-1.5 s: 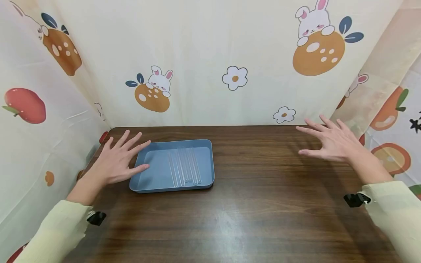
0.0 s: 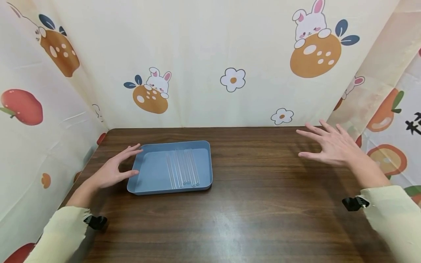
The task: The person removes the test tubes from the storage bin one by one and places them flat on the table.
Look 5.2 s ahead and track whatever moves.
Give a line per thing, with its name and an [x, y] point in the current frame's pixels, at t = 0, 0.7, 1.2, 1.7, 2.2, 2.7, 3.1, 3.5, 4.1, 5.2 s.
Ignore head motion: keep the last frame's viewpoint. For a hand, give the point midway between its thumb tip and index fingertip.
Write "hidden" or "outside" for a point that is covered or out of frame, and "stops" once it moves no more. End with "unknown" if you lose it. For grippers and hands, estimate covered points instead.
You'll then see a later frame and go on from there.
right hand: [300, 144] [300, 144] [300, 145] [298, 142] [290, 141] [280, 140] [273, 140] [265, 139] [252, 139] [232, 140]

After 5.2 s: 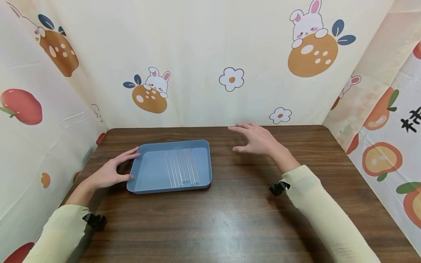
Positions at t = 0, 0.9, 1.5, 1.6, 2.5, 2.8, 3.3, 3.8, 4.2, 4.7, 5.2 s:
right hand: [231, 139] [212, 142] [203, 144] [201, 146] [190, 151] [190, 152] [188, 155] [192, 160] [193, 164] stops

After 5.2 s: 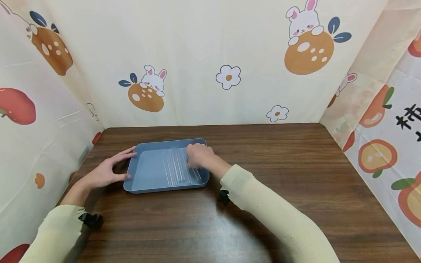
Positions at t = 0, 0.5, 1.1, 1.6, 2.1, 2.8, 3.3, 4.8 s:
clear glass test tube: [193, 164] [193, 163] [192, 162] [198, 160] [204, 156] [220, 153] [221, 156] [221, 162]
right hand: [190, 166] [189, 163] [187, 158] [191, 153] [200, 149] [216, 146] [219, 151] [220, 164]

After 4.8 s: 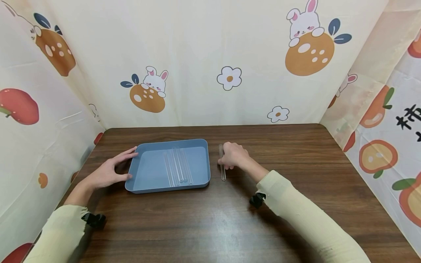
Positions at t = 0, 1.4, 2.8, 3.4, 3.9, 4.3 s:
right hand: [221, 164] [221, 158] [202, 143] [193, 147] [189, 149] [186, 153]

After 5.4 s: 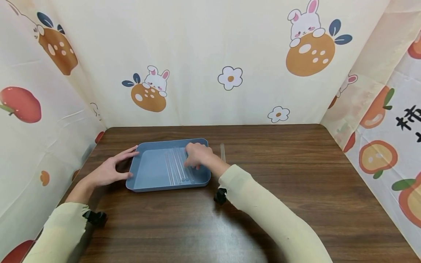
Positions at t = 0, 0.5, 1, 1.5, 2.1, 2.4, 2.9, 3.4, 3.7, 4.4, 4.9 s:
clear glass test tube: [186, 165] [187, 165] [188, 165] [188, 165] [187, 164] [188, 163] [190, 163] [193, 163] [196, 162] [203, 162] [210, 160]
right hand: [185, 162] [187, 165] [187, 166] [187, 166] [184, 164] [184, 160] [184, 157] [187, 157] [191, 156] [199, 155] [205, 153]

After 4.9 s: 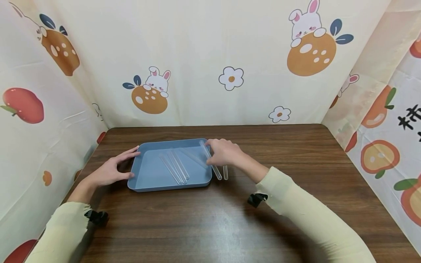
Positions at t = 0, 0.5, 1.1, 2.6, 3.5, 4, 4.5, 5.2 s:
clear glass test tube: [211, 160] [218, 158] [229, 158] [239, 158] [240, 161] stops
right hand: [206, 153] [213, 152] [225, 151] [238, 150] [238, 155] stops

